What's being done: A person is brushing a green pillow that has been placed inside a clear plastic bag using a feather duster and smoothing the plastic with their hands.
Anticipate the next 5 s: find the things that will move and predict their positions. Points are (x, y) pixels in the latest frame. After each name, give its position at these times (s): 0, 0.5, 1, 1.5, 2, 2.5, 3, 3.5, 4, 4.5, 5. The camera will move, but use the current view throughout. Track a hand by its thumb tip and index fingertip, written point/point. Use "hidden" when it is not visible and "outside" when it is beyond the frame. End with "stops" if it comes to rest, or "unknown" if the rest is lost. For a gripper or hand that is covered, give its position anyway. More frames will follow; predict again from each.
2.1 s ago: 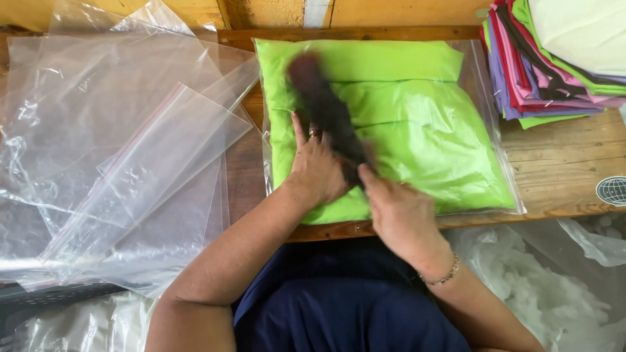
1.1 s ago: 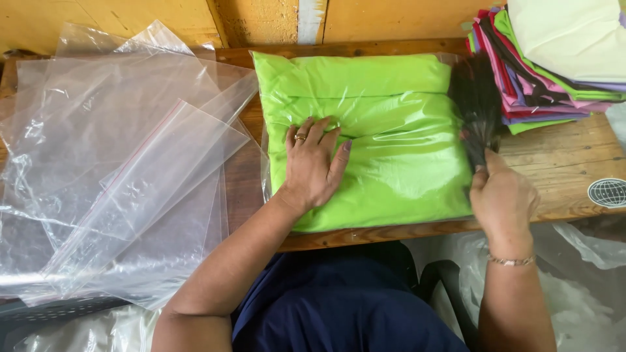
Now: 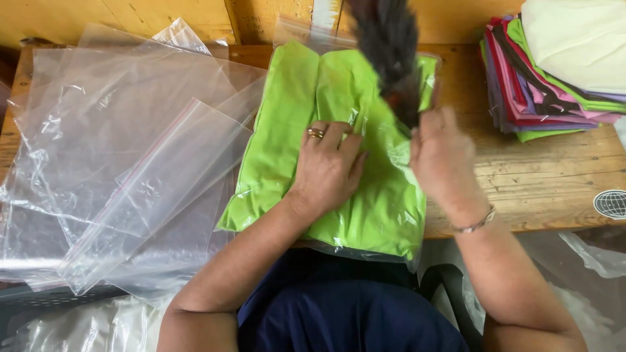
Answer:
green pillow in clear zip bag: (337, 149) (341, 145) (341, 143) (342, 142) (358, 144) (356, 144) (357, 141) (356, 145) (355, 145) (358, 164) (359, 171)
dark feather duster: (398, 83) (458, 100) (476, 114) (470, 121) stops
left hand: (362, 153)/(358, 143) (365, 162)/(349, 128) (365, 142)/(355, 126) (371, 129)/(373, 133) (355, 152)/(344, 127) (368, 189)/(353, 151) (367, 189)/(352, 155) (363, 113)/(350, 82) (361, 117)/(348, 92) (343, 146)/(319, 121) (357, 109)/(349, 85)
right hand: (411, 133)/(420, 129) (458, 148)/(463, 124) (457, 143)/(491, 120) (321, 247)/(323, 210) (360, 250)/(351, 215) (376, 181)/(392, 144) (379, 180)/(389, 147) (369, 99)/(383, 70) (361, 104)/(380, 78) (407, 127)/(415, 105) (370, 103)/(380, 81)

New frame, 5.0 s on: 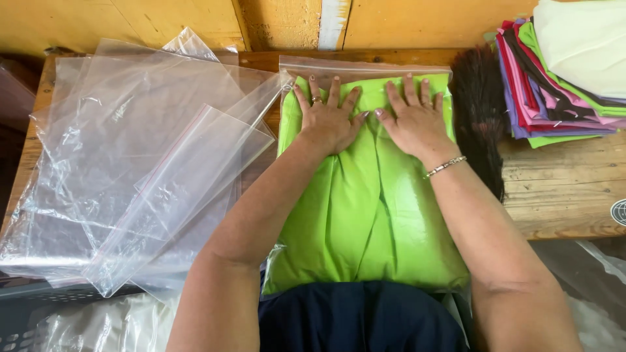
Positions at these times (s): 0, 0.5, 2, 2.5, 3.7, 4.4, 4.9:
left hand: (364, 115)/(356, 90) (363, 119)/(354, 96) (343, 77)/(325, 74) (301, 68)/(281, 65) (378, 105)/(367, 79) (376, 119)/(358, 92) (375, 120)/(357, 92)
right hand: (377, 110)/(388, 87) (373, 115)/(385, 93) (456, 61)/(460, 52) (466, 72)/(469, 64) (379, 111)/(390, 82) (379, 134)/(392, 111) (391, 137)/(403, 114)

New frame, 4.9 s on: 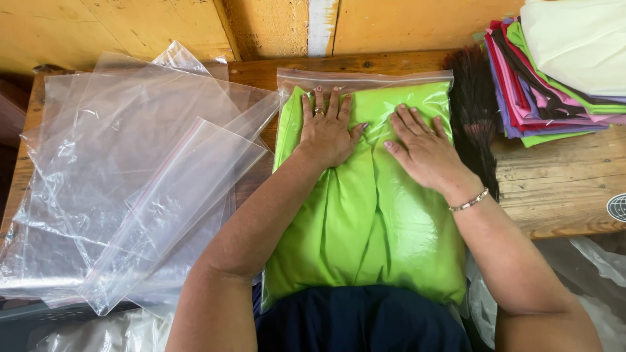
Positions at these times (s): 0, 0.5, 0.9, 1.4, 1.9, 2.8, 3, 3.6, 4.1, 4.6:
green pillow in clear zip bag: (365, 186) (364, 185) (363, 184) (366, 185) (364, 183) (365, 182) (365, 183) (344, 151) (338, 142) (341, 148)
dark feather duster: (476, 124) (476, 124) (473, 127) (381, 124) (452, 96) (412, 118) (441, 94) (486, 115) (365, 156) (369, 116)
left hand: (366, 124)/(347, 97) (365, 122)/(346, 94) (377, 127)/(349, 120) (405, 210)/(395, 162) (401, 212)/(392, 162) (402, 213)/(391, 164) (404, 212)/(389, 156) (357, 141)/(369, 134) (378, 178)/(363, 141) (385, 196)/(388, 154)
right hand: (382, 141)/(394, 117) (389, 135)/(403, 111) (464, 149)/(494, 139) (424, 156)/(409, 143) (466, 122)/(466, 103) (429, 136)/(423, 123) (442, 110)/(460, 95) (485, 142)/(494, 133) (393, 171)/(381, 156) (391, 142)/(387, 127)

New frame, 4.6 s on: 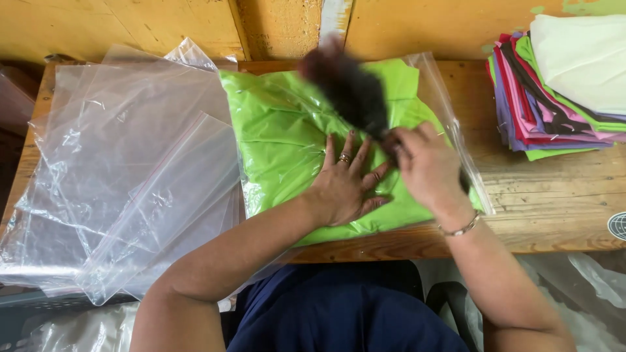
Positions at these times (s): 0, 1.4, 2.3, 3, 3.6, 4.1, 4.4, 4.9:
dark feather duster: (377, 122) (390, 145) (457, 134) (453, 132) (432, 125) (393, 127) (464, 126) (369, 155)
left hand: (388, 203)/(393, 161) (383, 209)/(380, 167) (387, 212)/(382, 147) (386, 214)/(379, 148) (386, 213)/(380, 149) (387, 212)/(379, 145) (385, 205)/(377, 164) (386, 233)/(381, 186)
right hand: (396, 149)/(393, 135) (412, 174)/(409, 161) (459, 157)/(466, 140) (454, 151)/(465, 133) (431, 152)/(438, 131) (404, 166)/(407, 145) (466, 138)/(476, 128) (396, 165)/(384, 157)

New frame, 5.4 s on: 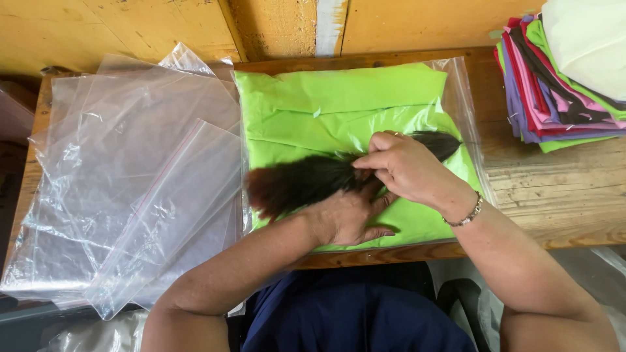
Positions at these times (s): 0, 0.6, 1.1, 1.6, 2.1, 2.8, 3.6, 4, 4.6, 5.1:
green pillow in clear zip bag: (357, 154) (357, 152) (360, 153) (362, 155) (357, 154) (391, 87) (361, 155) (366, 151) (370, 150) (371, 155)
dark feather duster: (347, 174) (361, 176) (471, 120) (497, 117) (501, 124) (501, 124) (501, 124) (498, 126) (359, 186) (430, 130)
left hand: (395, 233)/(403, 188) (389, 234)/(397, 193) (393, 232)/(404, 182) (395, 240)/(392, 180) (389, 235)/(380, 196) (402, 165)/(383, 140) (423, 317)/(442, 270) (390, 218)/(389, 171) (389, 226)/(383, 181) (391, 225)/(391, 179)
right hand: (376, 170)/(357, 166) (385, 190)/(375, 172) (482, 158)/(481, 135) (502, 148)/(517, 115) (376, 100)/(377, 60) (517, 73)/(515, 69) (452, 161)/(453, 157) (497, 151)/(517, 146) (393, 204)/(380, 185) (432, 163)/(442, 152)

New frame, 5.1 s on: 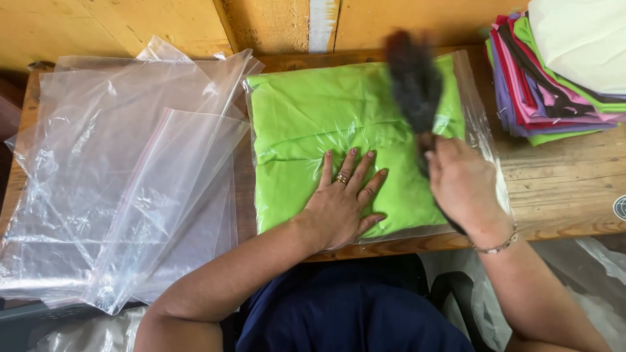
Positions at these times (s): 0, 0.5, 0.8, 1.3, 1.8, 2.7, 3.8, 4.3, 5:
green pillow in clear zip bag: (365, 149) (366, 152) (364, 150) (364, 147) (367, 150) (365, 148) (362, 144) (356, 144) (347, 151)
dark feather duster: (423, 122) (432, 101) (329, 155) (321, 149) (449, 126) (397, 136) (489, 113) (495, 116) (495, 116)
left hand: (385, 217)/(385, 172) (385, 218)/(383, 173) (380, 223)/(369, 194) (382, 246)/(372, 164) (386, 232)/(375, 158) (389, 229)/(370, 165) (347, 187)/(365, 173) (370, 210)/(362, 167) (413, 135)/(402, 106)
right hand: (425, 156)/(434, 146) (433, 122)/(443, 116) (360, 177)/(347, 163) (361, 229)/(365, 188) (447, 153)/(447, 145) (413, 177)/(415, 155) (495, 131)/(497, 133) (456, 156)/(462, 144) (463, 124)/(463, 121)

